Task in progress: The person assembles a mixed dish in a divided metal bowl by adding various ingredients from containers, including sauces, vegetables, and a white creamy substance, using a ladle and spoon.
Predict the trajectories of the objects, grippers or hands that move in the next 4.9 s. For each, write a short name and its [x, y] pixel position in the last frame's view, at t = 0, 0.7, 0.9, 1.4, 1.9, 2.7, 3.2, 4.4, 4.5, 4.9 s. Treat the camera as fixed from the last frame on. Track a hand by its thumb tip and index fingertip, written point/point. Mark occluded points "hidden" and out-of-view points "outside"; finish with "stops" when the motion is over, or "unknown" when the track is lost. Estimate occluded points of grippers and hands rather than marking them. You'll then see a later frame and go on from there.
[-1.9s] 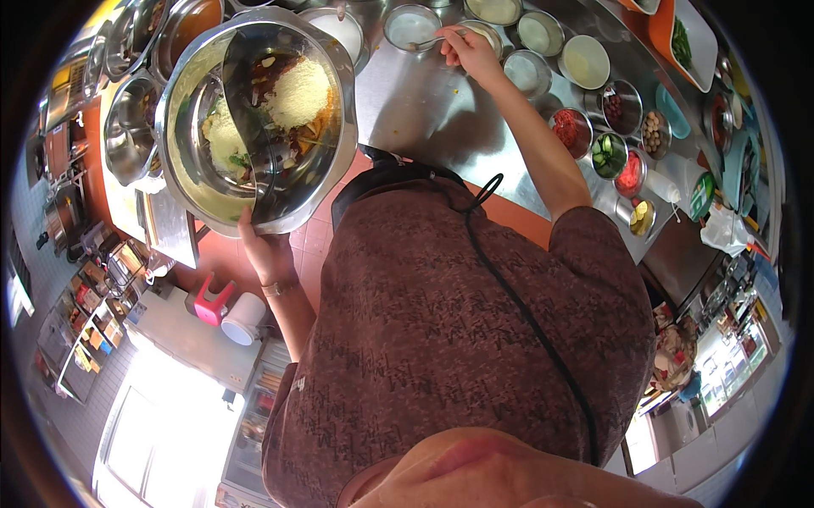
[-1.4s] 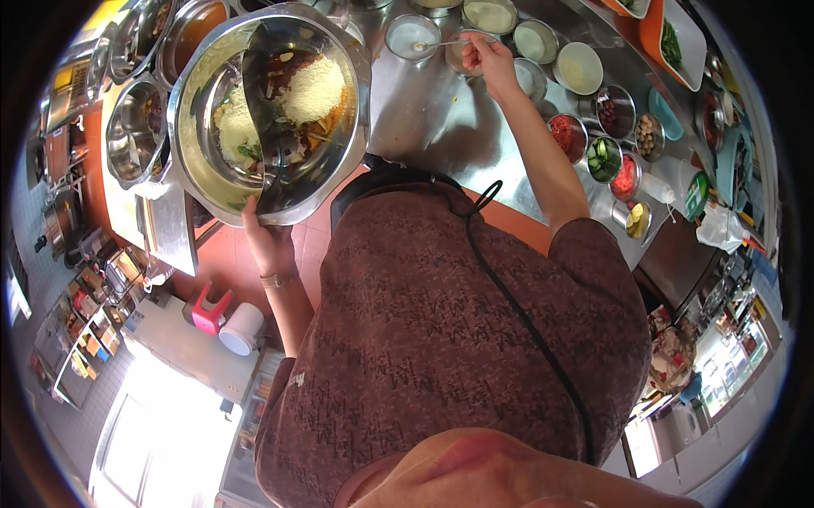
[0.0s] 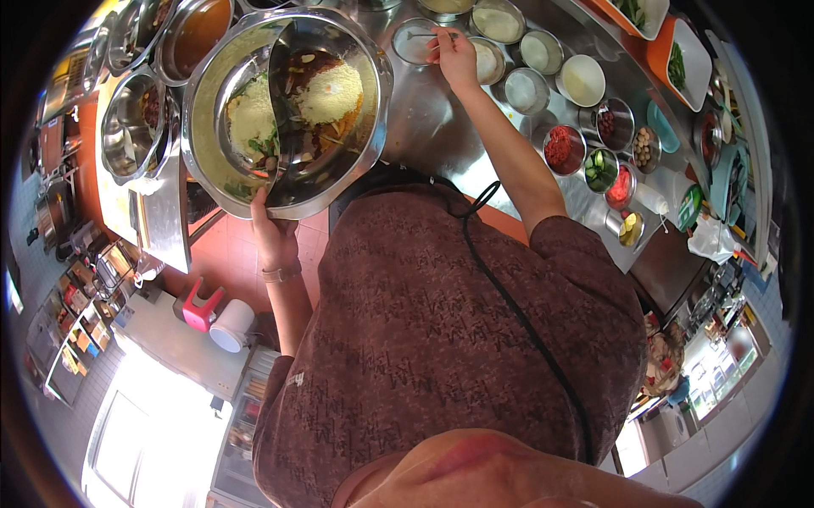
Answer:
divided metal bowl: [286, 112] [300, 105] [315, 102] [324, 95] [316, 94] [320, 96] [321, 98] [316, 99] stops
small metal spoon: [426, 36] [426, 6] [325, 36] outside outside outside outside outside outside hidden
left hand: [259, 190]/[275, 178] [269, 179]/[281, 178] [280, 172]/[291, 166] [280, 167]/[293, 160] [277, 168]/[287, 158] [280, 169]/[291, 172] stops
right hand: [441, 32]/[432, 32] [484, 18]/[465, 12] [391, 37]/[371, 32] outside outside [494, 0]/outside outside outside outside [500, 1]/outside

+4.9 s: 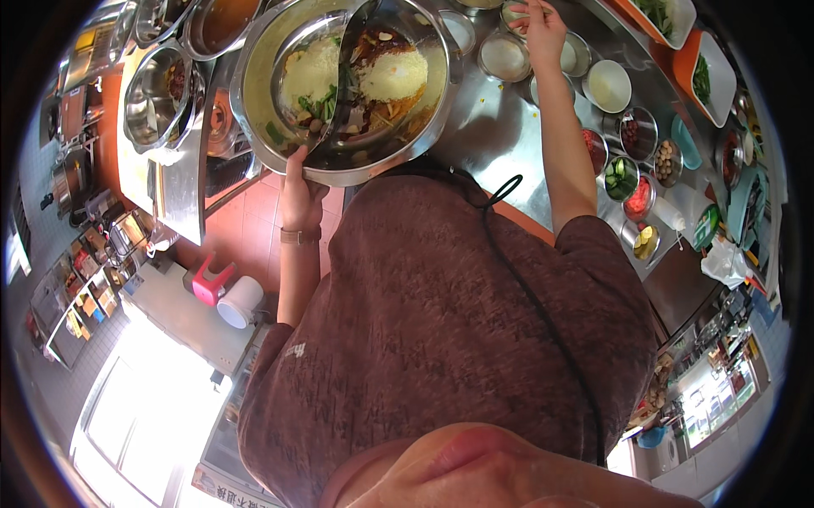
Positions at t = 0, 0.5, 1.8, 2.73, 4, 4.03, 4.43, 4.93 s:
divided metal bowl: [345, 84] [345, 86] [347, 85] [361, 80] [380, 72] [379, 72] [383, 71] [397, 71]
small metal spoon: hidden hidden [516, 63] [524, 68] [516, 16] [516, 16] [527, 23] [533, 13]
left hand: [302, 148]/[319, 143] [302, 153]/[314, 155] [295, 153]/[312, 149] [300, 139]/[318, 133] [321, 133]/[329, 126] [322, 132]/[329, 126] [324, 130]/[333, 127] [337, 122]/[347, 124]
right hand: [534, 2]/outside [542, 16]/[533, 12] [543, 74]/[535, 68] [560, 84]/[551, 76] [532, 16]/[523, 14] [532, 16]/[523, 14] [551, 30]/[542, 24] [575, 37]/[562, 29]

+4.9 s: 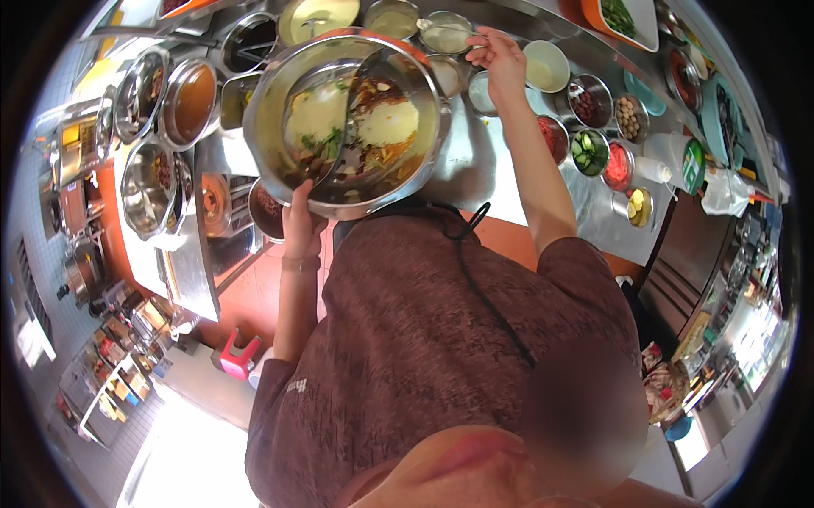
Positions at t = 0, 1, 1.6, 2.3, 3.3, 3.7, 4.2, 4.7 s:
divided metal bowl: [346, 123] [341, 130] [352, 125] [368, 113] [373, 117] [390, 120] [386, 119] [389, 106]
small metal spoon: [448, 28] [510, 89] [504, 99] [495, 106] [507, 119] [441, 100] [497, 54] [526, 57]
left hand: [307, 182]/[316, 182] [301, 194]/[314, 187] [306, 190]/[319, 187] [318, 168]/[331, 164] [324, 170]/[336, 166] [342, 168]/[354, 169] [338, 174]/[345, 167] [342, 157]/[354, 156]
right hand: [492, 34]/[479, 31] [533, 94]/[525, 90] [522, 103]/[515, 101] [530, 136]/[517, 125] [531, 114]/[524, 111] [478, 122]/[466, 111] [508, 53]/[501, 51] [557, 70]/[545, 64]

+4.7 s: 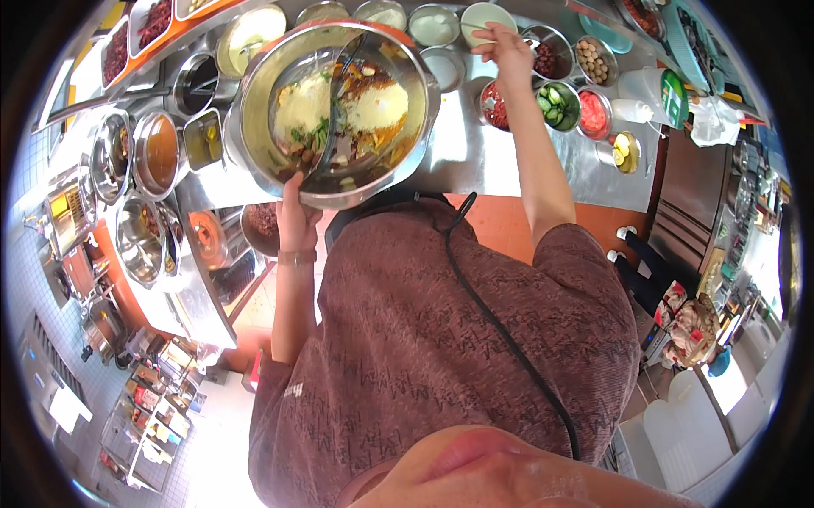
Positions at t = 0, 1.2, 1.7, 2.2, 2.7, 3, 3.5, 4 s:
divided metal bowl: [333, 112] [377, 80] [391, 84] [396, 89] [418, 98] [382, 115] [380, 159] [391, 182]
small metal spoon: [463, 24] [520, 42] [504, 46] [506, 41] [515, 25] [499, 45] [509, 50] [509, 50]
white squeeze bottle: [632, 110] [632, 110] [632, 110] [632, 110] [632, 110] [632, 110] [632, 110] [618, 101]
left hand: [299, 173]/[311, 169] [334, 130]/[344, 128] [342, 133]/[350, 134] [351, 136]/[358, 140] [361, 151]/[371, 149] [334, 179]/[347, 176] [340, 228]/[350, 217] [382, 261]/[391, 241]
right hand: [499, 29]/[486, 26] [560, 66]/[547, 57] [520, 49]/[511, 47] [547, 58]/[537, 52] [534, 40]/[523, 32] [510, 45]/[511, 38] [612, 133]/[624, 135] [606, 99]/[623, 101]

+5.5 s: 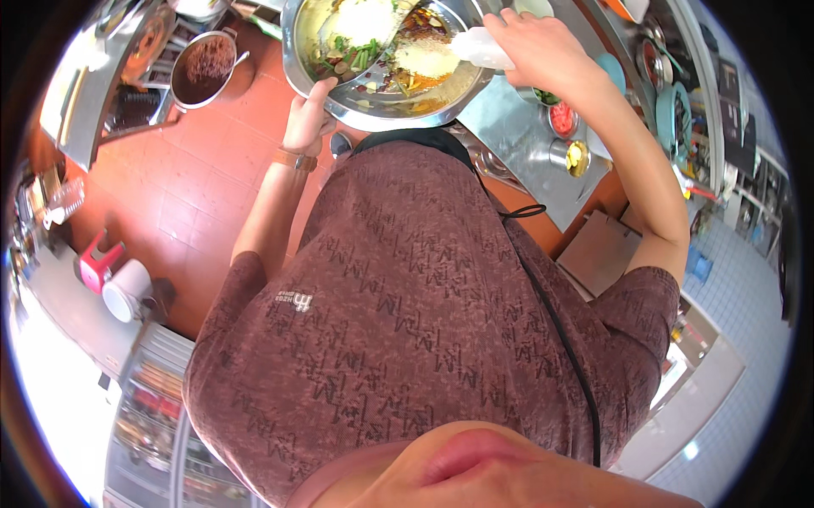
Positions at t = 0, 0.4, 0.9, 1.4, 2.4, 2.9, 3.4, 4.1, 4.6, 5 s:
divided metal bowl: [388, 44] [380, 60] [380, 60] [380, 61] [382, 61] [386, 57] [384, 56] [397, 58] stops
white squeeze bottle: [490, 48] [472, 44] [457, 53] [460, 56] [474, 61] [467, 50] [473, 53] [479, 58] [486, 63] [497, 73]
left hand: [330, 81]/[341, 85] [328, 85]/[339, 94] [330, 89]/[340, 95] [329, 89]/[338, 97] [331, 85]/[341, 92] [335, 86]/[342, 94] [334, 85]/[342, 91] [348, 82]/[350, 96] stops
right hand: [520, 59]/[496, 24] [504, 54]/[480, 21] [495, 61]/[469, 30] [496, 64]/[478, 35] [506, 65]/[486, 41] [505, 56]/[479, 29] [506, 55]/[490, 34] [514, 63]/[495, 41] [526, 69]/[500, 40] [526, 88]/[510, 50]

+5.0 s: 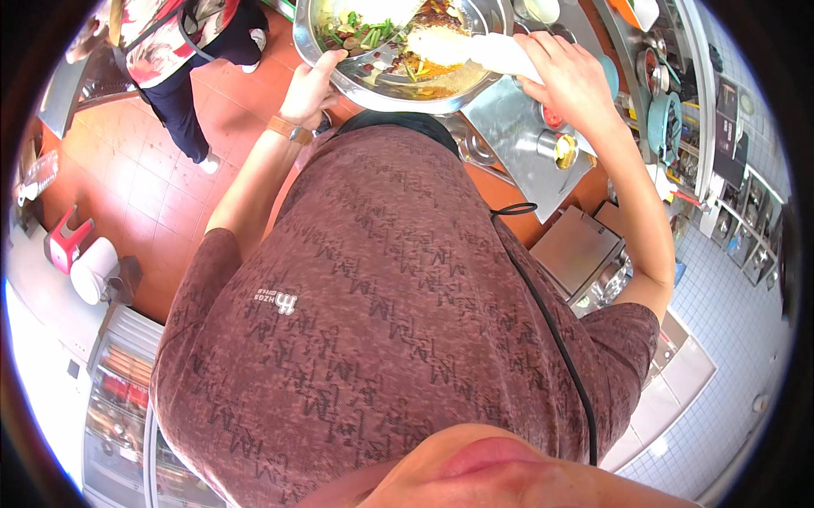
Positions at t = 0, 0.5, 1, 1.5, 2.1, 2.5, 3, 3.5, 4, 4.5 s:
divided metal bowl: [402, 33] [416, 29] [407, 25] [410, 26] [364, 63] [253, 78] [172, 104] [154, 130] [146, 124] [154, 125]
white squeeze bottle: [506, 55] [534, 75] [533, 87] [559, 108] [558, 93] [565, 91] [565, 91] hidden hidden hidden
left hand: [340, 52]/[344, 65] [349, 48]/[357, 55] [336, 44]/[349, 50] [332, 45]/[348, 43] [319, 133]/[332, 134] [238, 145]/[248, 141] [174, 158]/[181, 152] [152, 173]/[166, 167] [142, 166]/[152, 160] [144, 173]/[158, 166]
right hand: [531, 75]/[521, 35] [540, 94]/[550, 62] [527, 103]/[545, 75] [532, 112]/[564, 100] [547, 86]/[566, 91] [576, 107]/[575, 108] [285, 7]/outside [249, 22]/[260, 23] [243, 18]/[251, 15] [261, 11]/[266, 8]

